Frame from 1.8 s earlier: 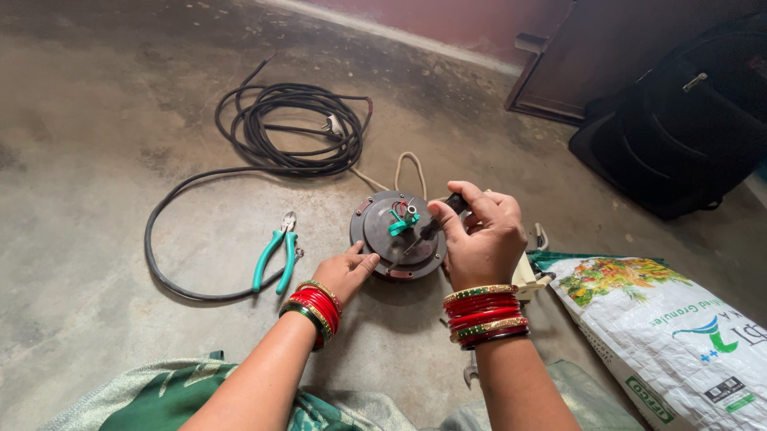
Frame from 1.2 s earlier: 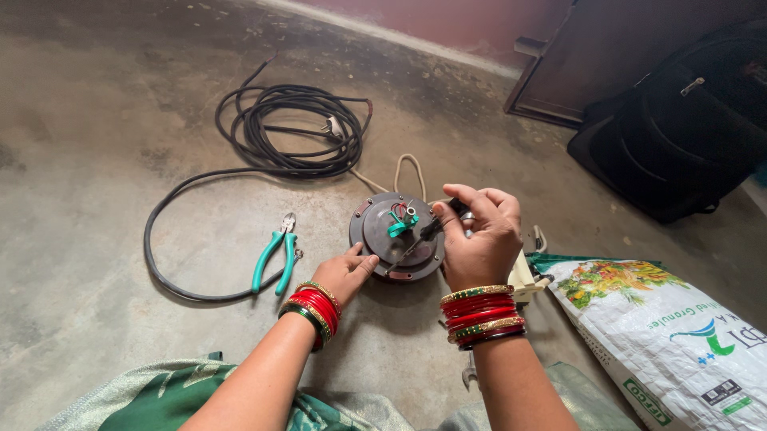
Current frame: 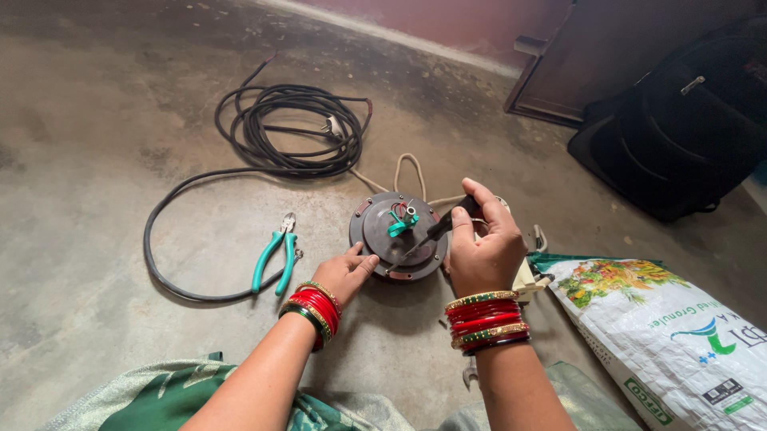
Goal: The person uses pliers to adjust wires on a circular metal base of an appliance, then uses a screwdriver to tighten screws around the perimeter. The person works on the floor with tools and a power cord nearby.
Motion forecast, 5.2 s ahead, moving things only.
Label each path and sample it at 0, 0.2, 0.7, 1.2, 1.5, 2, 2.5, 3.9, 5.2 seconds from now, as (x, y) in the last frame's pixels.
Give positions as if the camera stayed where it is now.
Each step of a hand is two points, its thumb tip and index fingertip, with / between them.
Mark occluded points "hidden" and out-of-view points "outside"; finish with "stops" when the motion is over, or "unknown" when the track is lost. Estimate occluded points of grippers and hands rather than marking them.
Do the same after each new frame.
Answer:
black-handled screwdriver: (435, 231) (433, 231) (431, 230) (429, 230) (430, 231) (429, 230) (429, 233) (412, 222) (364, 220)
left hand: (375, 259)/(373, 257) (375, 259)/(373, 257) (375, 258)/(374, 257) (375, 258)/(373, 257) (376, 257)/(373, 257) (376, 258)/(374, 257) (375, 257)/(374, 256) (406, 241)/(404, 199) (366, 204)/(361, 169)
right hand: (457, 206)/(466, 180) (443, 204)/(461, 184) (446, 204)/(462, 185) (446, 203)/(458, 183) (439, 205)/(457, 186) (437, 206)/(457, 185) (439, 206)/(454, 191) (421, 209)/(426, 177) (428, 285)/(422, 249)

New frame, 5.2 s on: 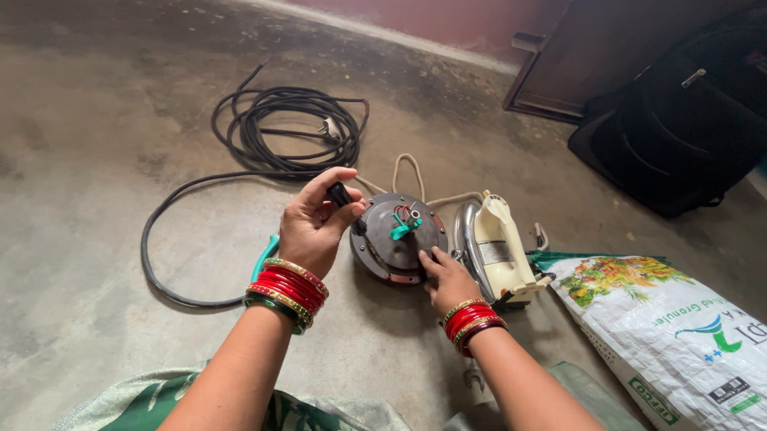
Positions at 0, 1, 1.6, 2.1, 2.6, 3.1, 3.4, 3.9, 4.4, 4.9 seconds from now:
left hand: (361, 208)/(354, 173) (368, 222)/(368, 172) (344, 214)/(337, 163) (353, 207)/(350, 174) (361, 214)/(351, 181) (355, 226)/(357, 169) (371, 223)/(359, 187) (376, 230)/(371, 194) (362, 226)/(350, 167) (372, 223)/(359, 173)
right hand: (428, 288)/(421, 252) (418, 347)/(426, 310) (420, 353)/(430, 326) (418, 347)/(431, 323) (417, 347)/(431, 324) (421, 353)/(433, 327) (416, 351)/(429, 324) (418, 350)/(429, 326) (417, 348)/(427, 321) (415, 348)/(425, 317)

